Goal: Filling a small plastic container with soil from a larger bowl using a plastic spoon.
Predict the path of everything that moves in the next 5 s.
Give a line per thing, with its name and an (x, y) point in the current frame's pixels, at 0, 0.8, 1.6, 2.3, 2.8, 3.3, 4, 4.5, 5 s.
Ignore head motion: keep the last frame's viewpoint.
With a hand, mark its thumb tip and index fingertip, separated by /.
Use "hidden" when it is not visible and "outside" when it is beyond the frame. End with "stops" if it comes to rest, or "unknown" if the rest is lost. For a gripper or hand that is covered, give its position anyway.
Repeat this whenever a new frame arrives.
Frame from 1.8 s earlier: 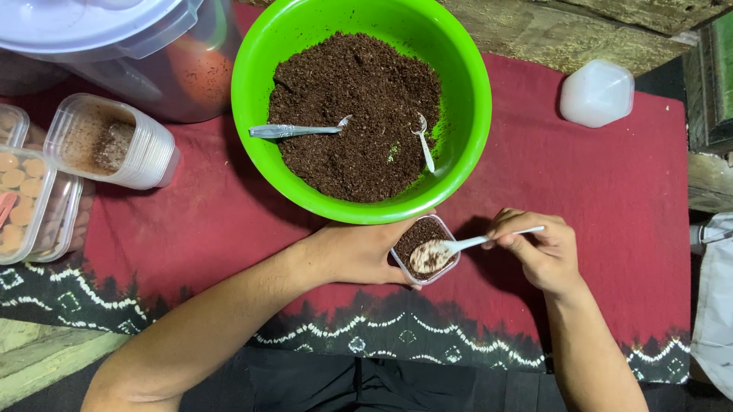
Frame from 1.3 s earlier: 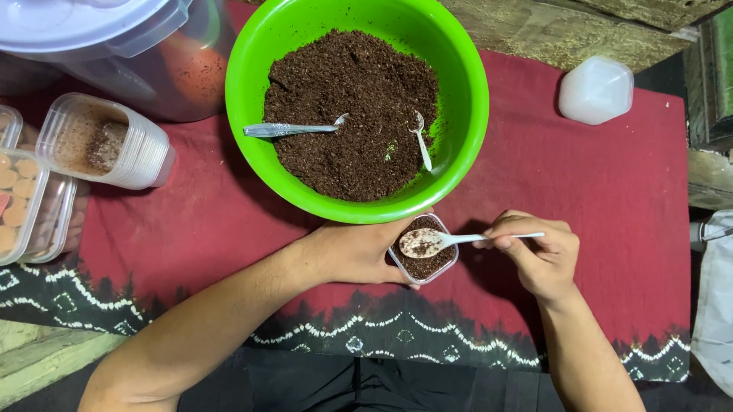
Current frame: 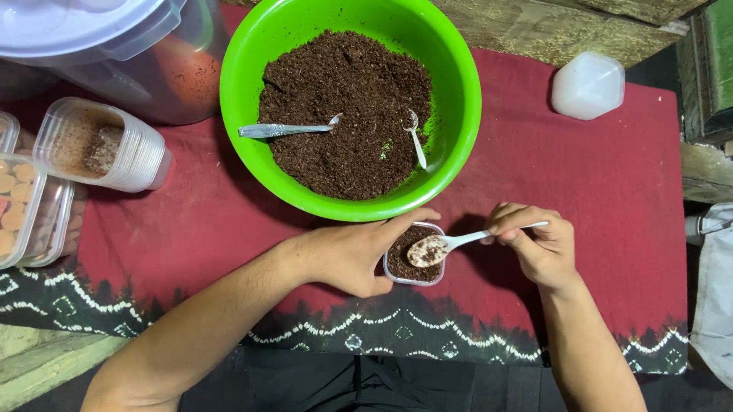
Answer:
white plastic spoon: (464, 239) (459, 248) (456, 251) (445, 243) (456, 240) (498, 202) (411, 171) stops
left hand: (381, 285)/(435, 208) (376, 281)/(437, 217) (379, 283)/(439, 219) (384, 278)/(442, 212) (407, 289)/(439, 216) (407, 299)/(408, 248) (400, 298)/(428, 231) (401, 306)/(426, 213) (325, 254)/(320, 219)
right hand: (503, 229)/(491, 235) (495, 236)/(483, 242) (487, 236)/(478, 245) (475, 232)/(469, 236) (488, 231)/(480, 233) (548, 215)/(535, 202) (425, 177)/(428, 154) (445, 306)/(443, 215) (436, 285)/(437, 223)

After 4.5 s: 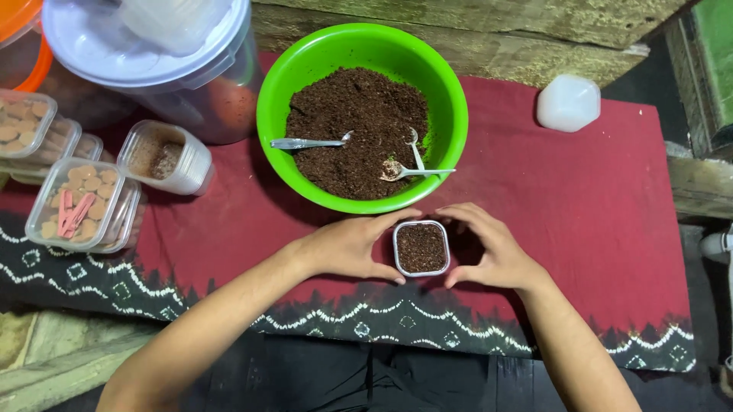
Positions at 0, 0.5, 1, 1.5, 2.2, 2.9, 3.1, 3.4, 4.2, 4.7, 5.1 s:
clear square plastic lid: hidden hidden hidden hidden (575, 105) (579, 103) (579, 103) (579, 104) (588, 146) (483, 190) (482, 192)
left hand: (403, 286)/(424, 207) (339, 249)/(335, 217) (307, 186)/(288, 166) (300, 186)/(294, 159) (304, 197)/(293, 160) (304, 198)/(293, 159) (305, 199)/(293, 160) (306, 199)/(294, 160) stops
right hand: (443, 289)/(439, 210) (436, 274)/(435, 217) (526, 183)/(547, 162) (550, 147)/(597, 112) (584, 130)/(586, 125) (600, 140)/(594, 131) unknown

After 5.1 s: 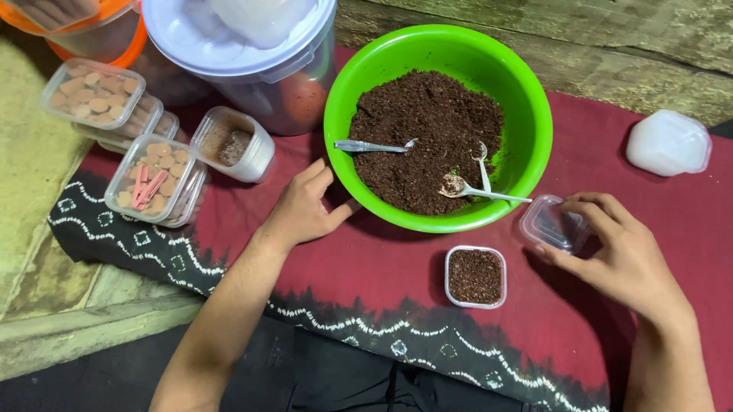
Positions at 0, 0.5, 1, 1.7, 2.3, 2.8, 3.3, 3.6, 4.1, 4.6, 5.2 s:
small clear plastic container: (475, 277) (475, 277) (468, 278) (467, 276) (583, 221) (659, 205) outside outside outside stops
clear square plastic lid: (554, 225) (490, 278) (469, 277) (468, 275) (585, 219) (660, 204) outside outside outside stops
small clear plastic container: (226, 140) (226, 140) (226, 140) (226, 140) (226, 140) (226, 140) (226, 140) (226, 140) (226, 139) (219, 129) (368, 255)
left hand: (359, 200)/(355, 169) (358, 201)/(355, 169) (359, 202)/(353, 170) (356, 203)/(351, 174) (358, 197)/(356, 172) (359, 198)/(355, 172) (361, 197)/(358, 174) (353, 193)/(347, 178) (259, 142)/(226, 117) (252, 132)/(209, 100) (392, 286)/(374, 242)
right hand: (543, 259)/(557, 214) (488, 317)/(466, 275) (455, 311)/(446, 274) (445, 305)/(433, 277) (559, 240)/(584, 208) (641, 213)/(656, 190) (724, 203)/outside (712, 202)/(704, 200) (719, 203)/outside (719, 202)/outside (715, 195)/outside

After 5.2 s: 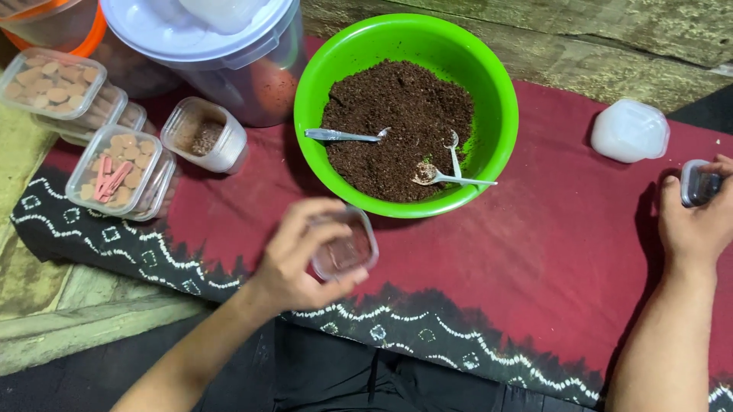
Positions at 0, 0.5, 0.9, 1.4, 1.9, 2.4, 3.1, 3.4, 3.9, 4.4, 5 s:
white plastic spoon: (451, 179) (451, 179) (451, 179) (451, 179) (453, 176) (452, 165) (494, 149) (499, 131) (479, 126) (514, 128) (461, 163)
small clear plastic container: (341, 244) (430, 274) (455, 257) (464, 249) (458, 250) (458, 251) (458, 295) (431, 192) (409, 148) (396, 133) (392, 127)
left hand: (364, 271)/(344, 229) (433, 316)/(442, 277) (447, 288)/(476, 240) (456, 288)/(485, 209) (451, 281)/(473, 226) (443, 276)/(476, 214) (447, 328)/(478, 260) (447, 220)/(400, 149) (424, 172)/(382, 114) (417, 160)/(368, 100) (412, 153)/(360, 92)
right hand: (675, 178)/(706, 171) (707, 169)/(723, 164) (618, 177)/(624, 170) (581, 183)/(587, 172) (479, 182)/(479, 175) (464, 162)/(466, 155) (524, 147)/(534, 139) (534, 128)/(544, 123) (515, 136)/(516, 139) (542, 137)/(552, 145) (479, 156)/(483, 150)

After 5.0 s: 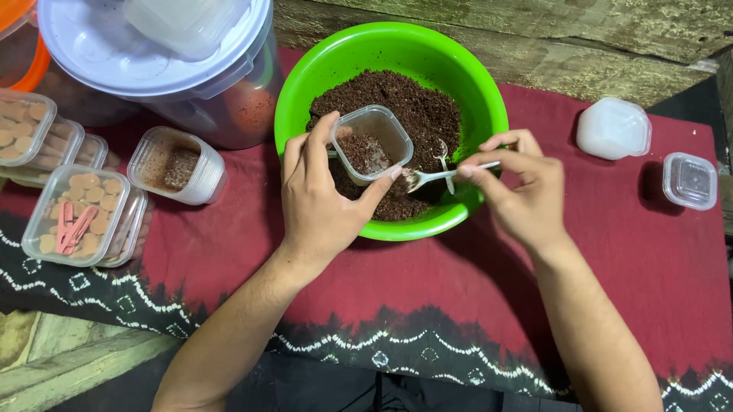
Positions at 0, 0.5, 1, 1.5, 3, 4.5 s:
white plastic spoon: (444, 174) (501, 137) (470, 166) (534, 279) (488, 250) (488, 256)
small clear plastic container: (371, 144) (380, 156) (396, 168) (463, 280) (468, 248) (461, 251)
left hand: (394, 172)/(334, 114) (400, 181)/(348, 124) (417, 199)/(365, 136) (472, 311)/(446, 232) (495, 278)/(485, 211) (471, 284)/(488, 238)
right hand: (462, 168)/(466, 162) (541, 133)/(548, 136) (509, 203)/(516, 194) (615, 300)/(597, 281) (504, 259)/(504, 251) (502, 268)/(504, 261)

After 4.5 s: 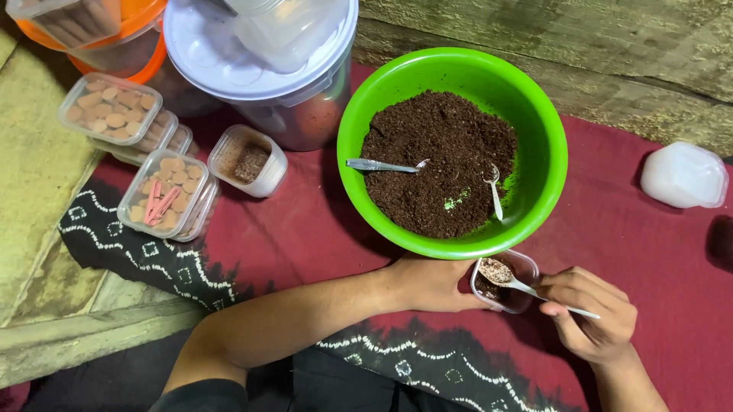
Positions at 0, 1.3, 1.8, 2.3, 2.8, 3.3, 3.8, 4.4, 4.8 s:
white plastic spoon: (529, 290) (540, 291) (532, 288) (553, 282) (546, 278) (546, 282) (555, 282) (546, 283) (548, 291)
small clear plastic container: (504, 280) (506, 280) (510, 281) (514, 280) (513, 277) (515, 280) (512, 280) (510, 287) (506, 297)
left hand: (510, 316)/(533, 272) (515, 315)/(537, 270) (520, 317)/(528, 236) (524, 312)/(532, 235) (515, 316)/(527, 235) (513, 307)/(537, 237) (508, 311)/(533, 248) (495, 313)/(529, 252) (479, 321)/(530, 264)
right hand: (544, 305)/(547, 298) (559, 295)/(556, 299) (553, 287)/(543, 293) (567, 279)/(558, 287) (564, 270)/(554, 281) (562, 273)/(552, 284) (572, 276)/(558, 286) (558, 283)/(552, 290) (562, 285)/(552, 295)

